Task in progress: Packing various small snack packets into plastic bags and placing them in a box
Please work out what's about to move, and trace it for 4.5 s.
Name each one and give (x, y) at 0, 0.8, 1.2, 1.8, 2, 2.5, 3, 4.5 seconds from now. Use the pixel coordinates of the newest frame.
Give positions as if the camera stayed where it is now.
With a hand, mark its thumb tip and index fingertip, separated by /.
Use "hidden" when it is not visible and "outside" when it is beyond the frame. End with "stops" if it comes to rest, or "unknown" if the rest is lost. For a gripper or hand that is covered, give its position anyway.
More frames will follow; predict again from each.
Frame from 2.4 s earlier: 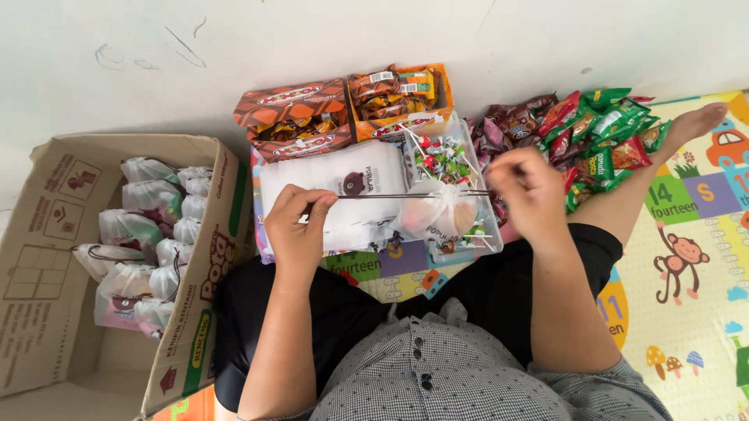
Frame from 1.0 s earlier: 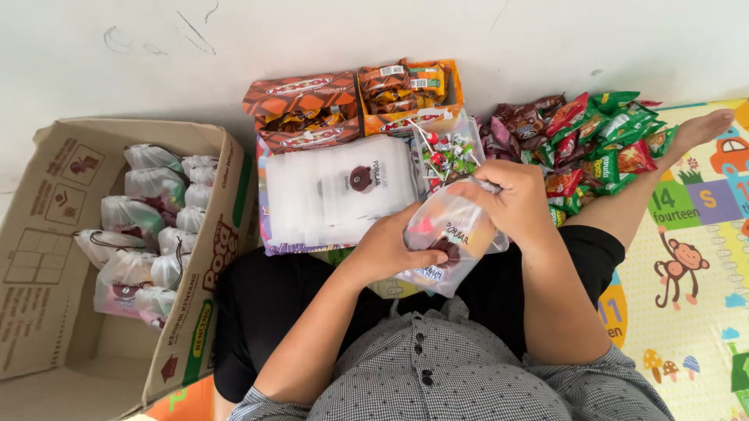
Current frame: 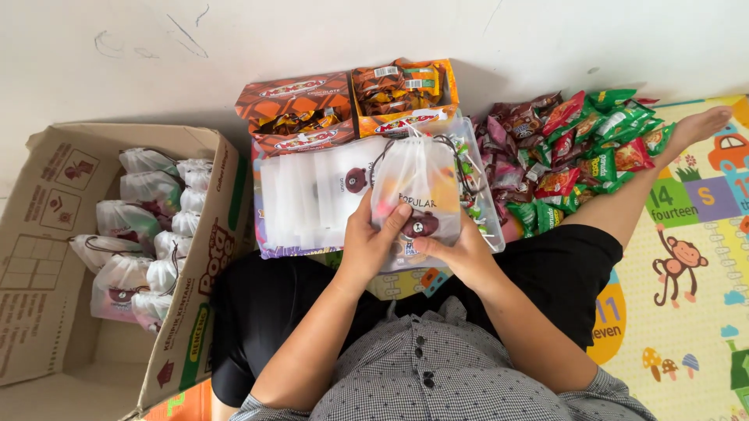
filled frosted drawstring bag with bear print: (415, 199) (426, 221) (422, 238) (409, 249) (400, 261) (406, 225) (415, 187) (419, 241)
left hand: (408, 200)/(398, 203) (413, 217)/(411, 200) (429, 265)/(416, 228) (398, 290)/(395, 233) (387, 299)/(386, 246) (402, 270)/(390, 224) (400, 227)/(387, 196) (426, 285)/(402, 220)
right hand: (413, 246)/(424, 206) (438, 195)/(428, 187) (443, 188)/(429, 166) (424, 190)/(425, 188) (422, 228)/(426, 217) (449, 204)/(456, 155) (400, 246)/(429, 186) (422, 194)/(437, 185)

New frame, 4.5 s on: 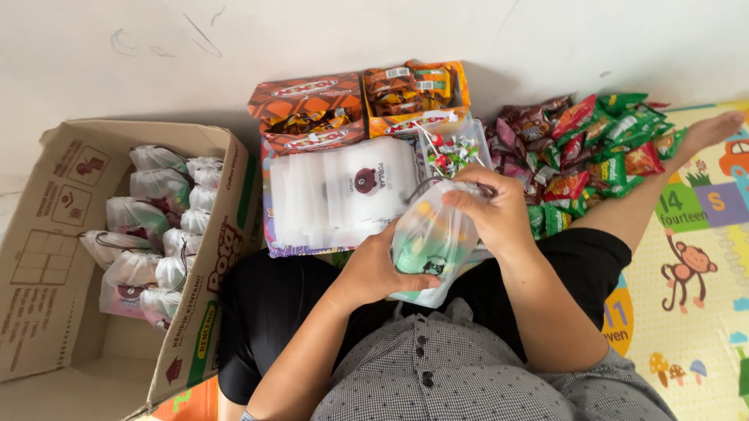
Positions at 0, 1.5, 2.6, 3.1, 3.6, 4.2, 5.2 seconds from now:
filled frosted drawstring bag with bear print: (432, 243) (415, 207) (89, 239) (97, 312) (111, 328) stops
left hand: (439, 287)/(414, 221) (426, 234)/(381, 185) (45, 253)/(93, 234) (37, 311)/outside (51, 288)/(22, 301) (393, 208)/(384, 176) (398, 207)/(388, 180)
right hand: (436, 196)/(450, 187) (405, 246)/(413, 207) (456, 240)/(465, 204) (475, 231)/(491, 201) (494, 228)/(508, 201) (551, 200)/(560, 190) (554, 206)/(555, 209)

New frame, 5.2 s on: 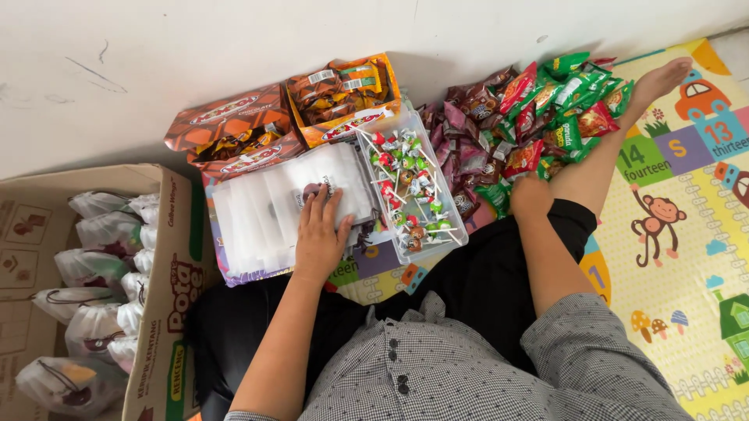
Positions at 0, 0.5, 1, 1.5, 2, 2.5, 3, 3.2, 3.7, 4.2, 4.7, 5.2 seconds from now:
green Garuda Rosta packet: (529, 185) (481, 172) (385, 223) (374, 226) (391, 126) (379, 124) stops
brown Hello Panda packet: hidden hidden hidden hidden hidden hidden hidden (486, 164) (374, 199) (392, 223) (400, 143) (399, 144)
left hand: (351, 216)/(338, 191) (361, 216)/(341, 185) (402, 250)/(377, 197) (391, 242)/(378, 220) (360, 222)/(331, 191) (360, 223)/(329, 191) (360, 225)/(330, 191) (356, 214)/(322, 180) (366, 210)/(362, 180) (394, 227)/(387, 209) (362, 226)/(346, 201) (356, 230)/(346, 208)
right hand: (520, 182)/(521, 185) (527, 173)/(529, 171) (417, 221)/(417, 201) (395, 246)/(402, 216) (397, 136)/(414, 117) (477, 196)/(480, 191) (464, 201)/(478, 190) (470, 177)/(498, 151) (396, 223)/(413, 183) (390, 221)/(396, 221) (405, 142)/(415, 131) (403, 139)/(426, 119)

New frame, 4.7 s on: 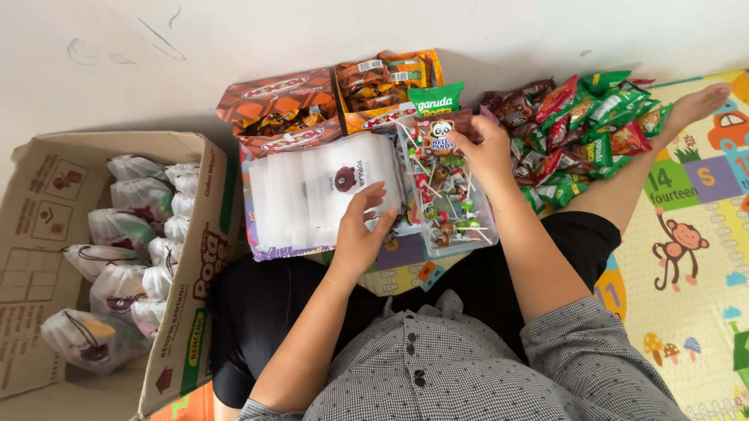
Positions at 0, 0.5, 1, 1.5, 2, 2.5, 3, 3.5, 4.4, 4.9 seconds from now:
orange-brown chocolate snack bar: (362, 72) (362, 72) (358, 70) (361, 65) (387, 167) (419, 199) (447, 158) (443, 161) stops
frosted drawstring bag with bear print: (349, 179) (349, 179) (349, 179) (349, 179) (349, 179) (349, 179) (349, 179) (349, 179) (395, 182) (369, 196)
left hand: (395, 211)/(381, 185) (387, 215)/(379, 193) (376, 220)/(373, 199) (379, 227)/(381, 209) (382, 196)/(357, 153) (403, 209)/(396, 204) (381, 210)/(374, 189) (383, 206)/(377, 194) (354, 219)/(362, 224) (409, 227)/(385, 194)
right hand: (442, 134)/(453, 126) (441, 132)/(465, 115) (384, 92)/(382, 70) (380, 83)/(372, 49) (418, 166)/(398, 154) (432, 200)/(430, 190) (448, 161)/(460, 145) (450, 160)/(475, 133) (446, 179)/(437, 170) (392, 208)/(400, 177)

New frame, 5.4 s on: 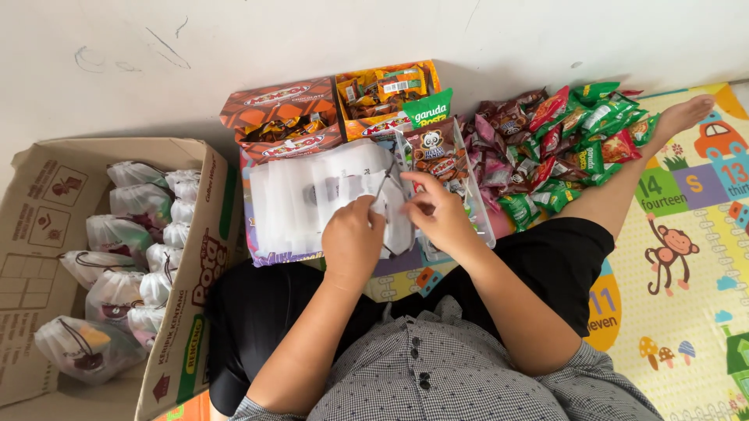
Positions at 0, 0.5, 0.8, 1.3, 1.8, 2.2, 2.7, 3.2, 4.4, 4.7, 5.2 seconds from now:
green Garuda Rosta packet: (429, 112) (428, 113) (425, 113) (444, 120) (416, 183) (378, 189) (379, 193) (355, 196) (347, 199) hidden hidden
brown Hello Panda packet: (432, 143) (432, 143) (432, 143) (432, 143) (432, 143) (432, 143) (432, 143) (433, 145) (389, 198) (365, 202) (354, 201)
frosted drawstring bag with bear print: (372, 205) (375, 208) (368, 203) (368, 198) (361, 180) (368, 185) (386, 191) (366, 196) (357, 199) (358, 202) (363, 202)
left hand: (370, 215)/(370, 203) (368, 209)/(380, 205) (376, 206)/(381, 184) (380, 203)/(380, 177) (387, 205)/(389, 169) (406, 221)/(415, 190) (420, 231)/(433, 202) (390, 216)/(391, 176) (395, 220)/(398, 181) (397, 225)/(405, 187) (398, 229)/(410, 193)
right hand: (407, 209)/(400, 176) (427, 132)/(422, 112) (426, 118)/(426, 93) (473, 106)/(483, 109) (430, 178)/(444, 182) (409, 196)/(406, 195) (414, 211)/(410, 210) (443, 148)/(426, 122) (402, 210)/(389, 199) (392, 213)/(392, 215) (373, 208)/(370, 208)

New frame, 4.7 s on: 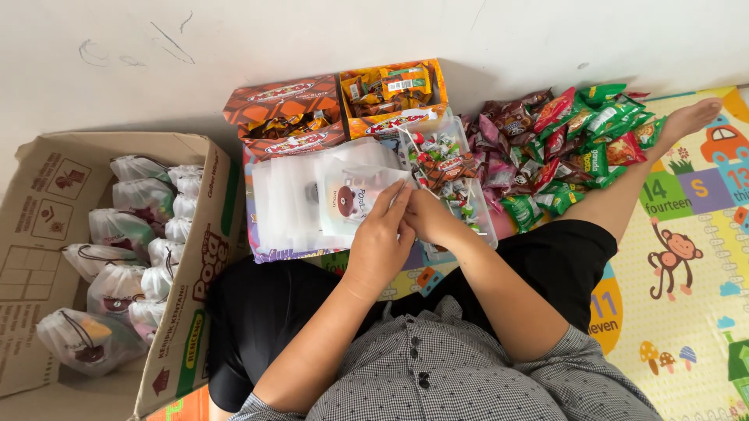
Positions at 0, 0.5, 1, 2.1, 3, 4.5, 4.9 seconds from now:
orange-brown chocolate snack bar: (449, 167) (449, 167) (442, 169) hidden hidden (385, 200) (414, 224)
frosted drawstring bag with bear print: (362, 198) (366, 198) (362, 196) (351, 198) (384, 196) (395, 203) (415, 223)
green lollipop: hidden hidden hidden hidden hidden (466, 204) (450, 228)
left hand: (401, 222)/(409, 184) (402, 226)/(414, 189) (381, 217)/(389, 177) (382, 217)/(387, 177) (360, 200)/(326, 160) (381, 228)/(367, 191) (398, 239)/(388, 201)
right hand: (396, 210)/(395, 211) (377, 205)/(373, 204) (448, 169)/(444, 153) (372, 195)/(380, 188) (410, 166)/(396, 168) (439, 208)/(448, 192) (448, 238)/(459, 231)

